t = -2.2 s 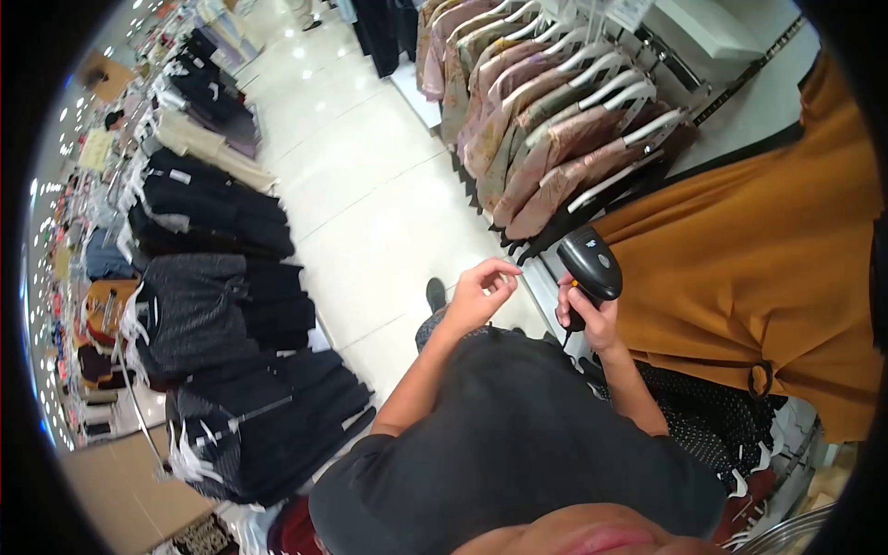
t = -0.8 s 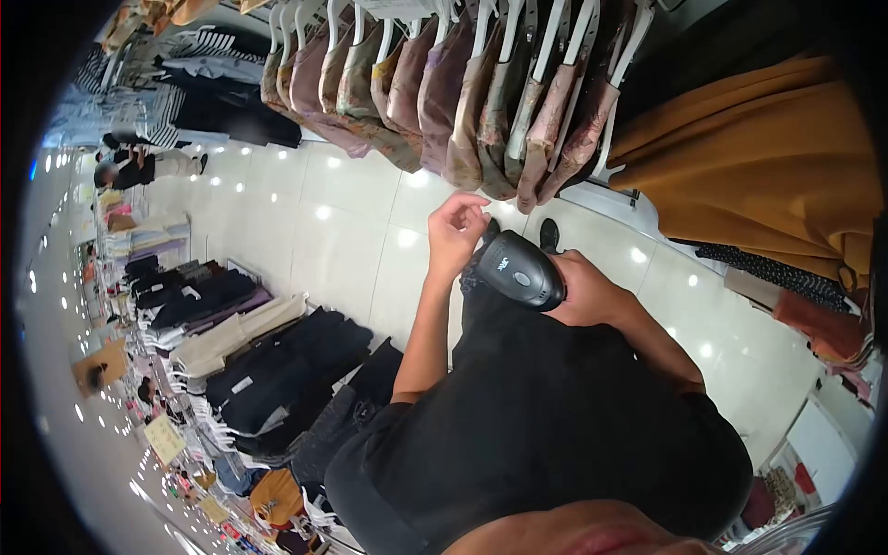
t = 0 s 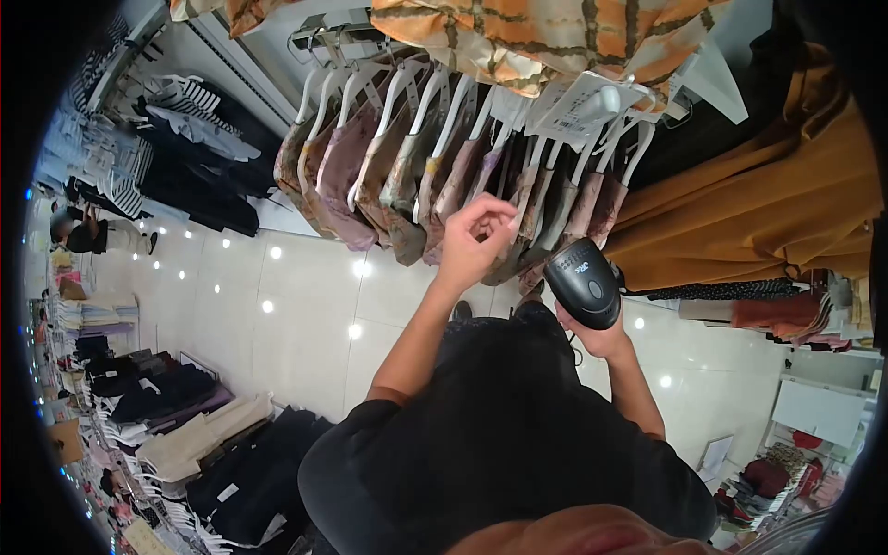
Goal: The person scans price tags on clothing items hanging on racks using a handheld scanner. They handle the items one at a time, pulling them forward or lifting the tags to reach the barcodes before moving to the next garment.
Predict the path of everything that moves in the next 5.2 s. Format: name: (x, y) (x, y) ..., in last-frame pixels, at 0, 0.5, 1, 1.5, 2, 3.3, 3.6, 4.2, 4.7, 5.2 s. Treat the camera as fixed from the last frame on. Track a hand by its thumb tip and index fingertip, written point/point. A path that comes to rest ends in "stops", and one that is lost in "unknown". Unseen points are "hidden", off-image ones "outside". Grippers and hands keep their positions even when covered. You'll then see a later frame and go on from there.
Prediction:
black handheld barcode scanner: (583, 283) (598, 259) (612, 253) (586, 241) (596, 284) (553, 311) (590, 336) (578, 412) (549, 400) (449, 315)
price tag in clear plastic sleeve: (583, 108) (580, 110) (580, 120) (561, 123) (534, 144) (580, 104) hidden hidden hidden hidden
orange plaid garment: (541, 35) (541, 35) (541, 35) (541, 35) (520, 57) hidden hidden hidden hidden (658, 67)
left hand: (509, 223)/(513, 212) (540, 153)/(534, 136) (560, 168)/(561, 169) (542, 169)/(531, 171) (533, 163)/(535, 179) (463, 287)/(467, 287) (470, 286)/(473, 288) (522, 387)/(523, 388) (496, 377)/(497, 378) (374, 253)/(378, 252)
right hand: (554, 316)/(562, 289) (565, 298)/(573, 260) (570, 294)/(584, 257) (557, 279)/(567, 248) (561, 310)/(569, 290) (527, 334)/(526, 315) (562, 354)/(561, 335) (556, 426)/(558, 412) (517, 409)/(520, 403) (424, 327)/(429, 313)

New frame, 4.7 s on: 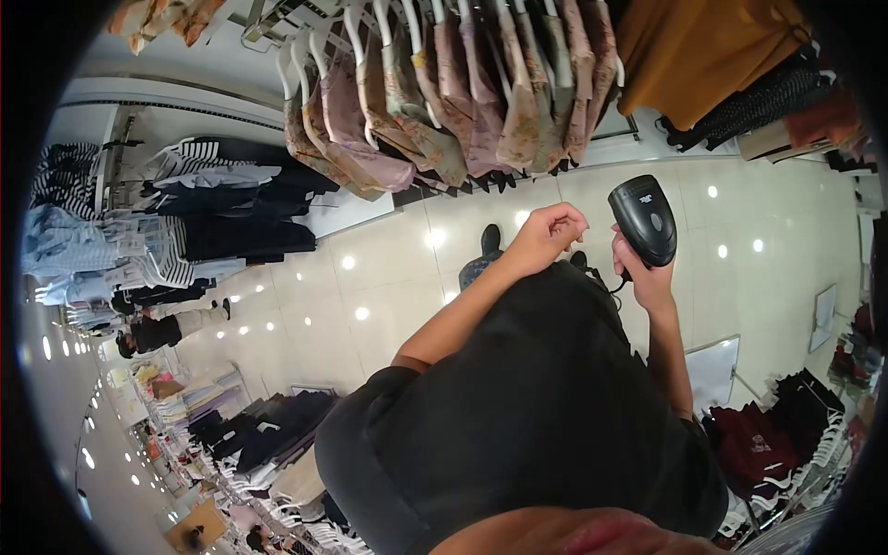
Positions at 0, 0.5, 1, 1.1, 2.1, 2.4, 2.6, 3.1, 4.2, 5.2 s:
black handheld barcode scanner: (642, 222) (493, 163) (446, 136) (439, 136) (453, 198) (441, 202) (419, 189) (344, 168) (309, 186) (308, 184)
green floral blouse: (298, 136) (298, 136) (298, 136) (298, 136) (298, 136) (298, 136) (298, 136) (298, 136) (381, 108) (266, 114)
tan floral blouse: (319, 136) (319, 136) (319, 136) (319, 136) (319, 136) (331, 134) (343, 128) (347, 116) (332, 125) (332, 125)
mauve floral blouse: (350, 128) (350, 128) (350, 128) (350, 128) (379, 126) (354, 116) stops
left hand: (579, 227)/(581, 228) (408, 163)/(411, 161) (368, 150)/(371, 151) (367, 147)/(370, 148) (372, 147)/(357, 124) (337, 157)/(322, 144) (352, 151)/(340, 133) (358, 164)/(355, 136) (378, 123)/(377, 114) (283, 123)/(307, 119)
right hand: (614, 245)/(614, 238) (475, 188)/(475, 175) (427, 169)/(430, 158) (423, 168)/(426, 158) (433, 229)/(431, 212) (423, 232)/(428, 226) (402, 217)/(405, 213) (332, 191)/(335, 182) (296, 207)/(306, 193) (295, 210)/(303, 198)

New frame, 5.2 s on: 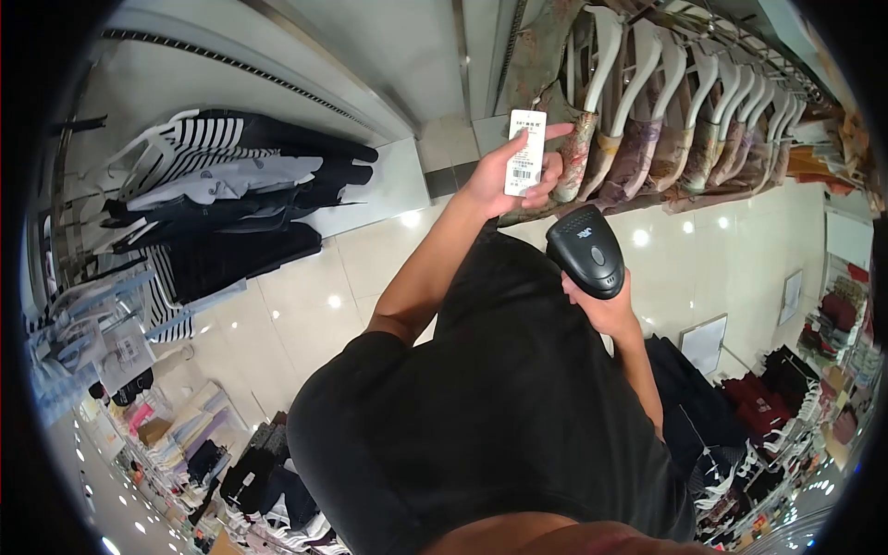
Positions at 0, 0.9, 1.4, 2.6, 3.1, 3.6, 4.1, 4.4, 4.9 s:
black handheld barcode scanner: (587, 251) (605, 261) (708, 312) (826, 282) (836, 270) (845, 293) (854, 271) (862, 257) (859, 249)
green floral blouse: (558, 118) (598, 156) (604, 183) hidden hidden hidden hidden hidden hidden
white barcode price tag: (524, 153) (536, 175) hidden hidden hidden hidden hidden hidden hidden
left hand: (524, 127)/(570, 140) (547, 163)/(555, 159) (681, 250)/(682, 254) (790, 232)/(789, 231) (810, 204)/(808, 206) (834, 230)/(833, 231) (840, 219)/(839, 220) stops
right hand: (560, 284)/(569, 267) (602, 298)/(600, 284) (700, 334)/(702, 324) (823, 291)/(818, 279) (834, 276)/(831, 265) (844, 296)/(841, 286) (853, 272)/(851, 265) (861, 259)/(858, 252) (859, 250)/(857, 245)

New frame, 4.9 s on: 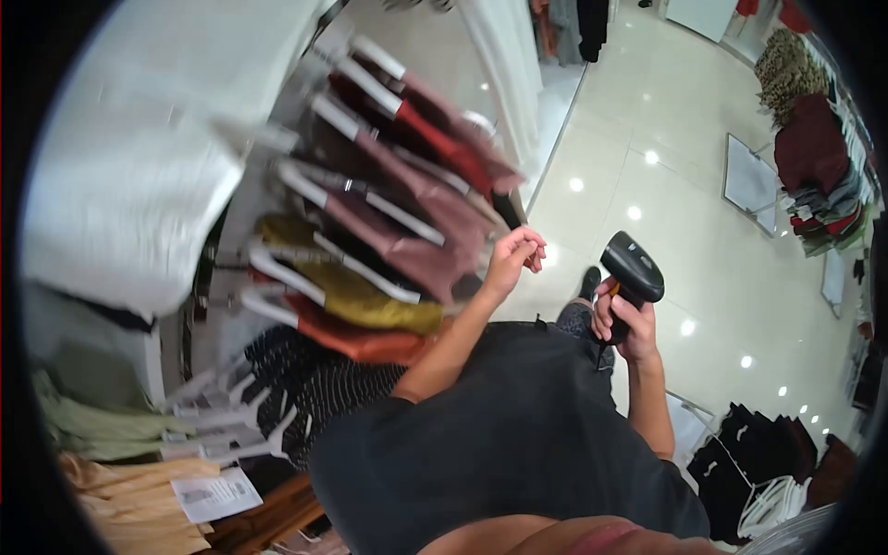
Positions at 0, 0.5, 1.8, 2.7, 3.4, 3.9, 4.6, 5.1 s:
black handheld barcode scanner: (631, 271) (709, 125) outside outside outside outside outside outside
left hand: (535, 244)/(542, 247) (603, 116)/(608, 120) outside outside outside outside outside outside
right hand: (617, 299)/(601, 291) (710, 142)/(694, 143) outside outside outside outside outside outside

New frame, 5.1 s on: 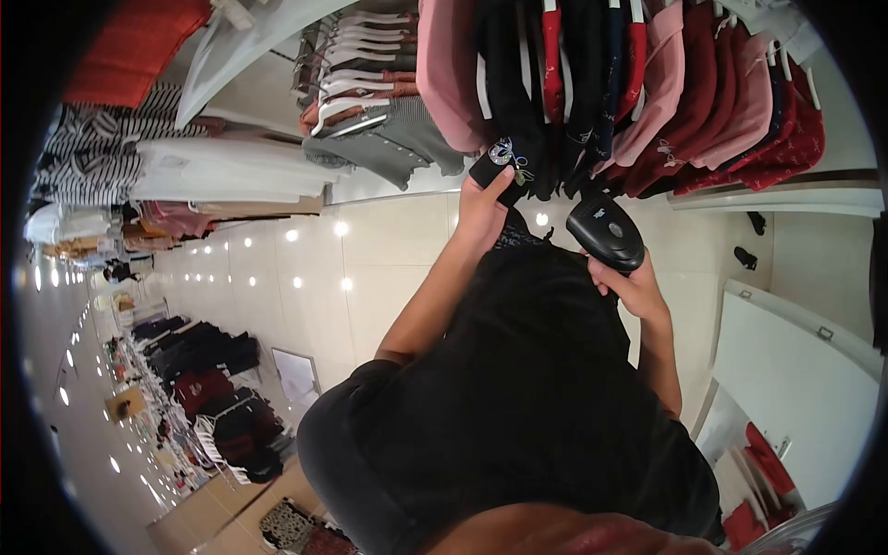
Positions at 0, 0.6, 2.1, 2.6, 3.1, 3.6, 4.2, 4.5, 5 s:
black handheld barcode scanner: (605, 233) (618, 272) (553, 191) (594, 246) (599, 267) (605, 260) (595, 238) (592, 239) (594, 262)
black top with embroidered sleeve: (509, 104) (515, 126) (494, 66) (502, 113) (501, 121) (508, 115) (506, 100) (503, 99) (505, 109)
left hand: (513, 170)/(514, 155) (526, 199)/(513, 173) (507, 154)/(504, 135) (507, 187)/(497, 165) (506, 190)/(493, 169) (508, 180)/(498, 162) (516, 168)/(505, 151) (510, 160)/(503, 148) (509, 180)/(508, 168)
right hand: (590, 265)/(594, 261) (604, 307)/(608, 301) (538, 232)/(538, 203) (580, 281)/(573, 264) (588, 302)/(580, 286) (594, 295)/(587, 278) (582, 272)/(576, 258) (578, 273)/(573, 259) (581, 296)/(576, 282)

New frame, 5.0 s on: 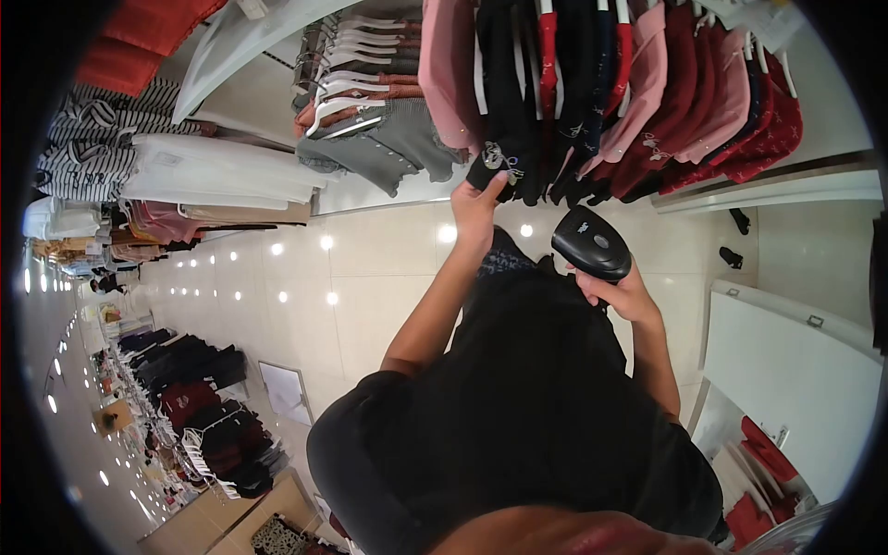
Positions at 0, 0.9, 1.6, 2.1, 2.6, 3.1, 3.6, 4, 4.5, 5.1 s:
black handheld barcode scanner: (591, 246) (662, 226) (720, 188) (780, 123) (764, 125) (784, 165) (737, 161) (696, 197) (510, 218) (372, 205)
black top with embroidered sleeve: (502, 104) (503, 62) stops
price tag with photo and barcode: hidden outside outside outside (756, 12) (753, 6) (750, 5) (750, 5) (750, 5) hidden
left hand: (504, 175)/(502, 164) (511, 183)/(519, 189) (683, 32)/outside (728, 28)/(720, 30) (718, 15)/(726, 32) (712, 30)/(707, 33) (672, 96)/(667, 96) (622, 183)/(620, 181) (419, 279)/(421, 277) (351, 263)/(353, 262)
right hand: (580, 279)/(574, 266) (630, 238)/(622, 217) (698, 210)/(703, 184) (763, 146)/(759, 123) (749, 154)/(747, 130) (772, 183)/(765, 167) (727, 188)/(722, 174) (678, 224)/(673, 214) (499, 247)/(495, 242) (375, 233)/(371, 230)

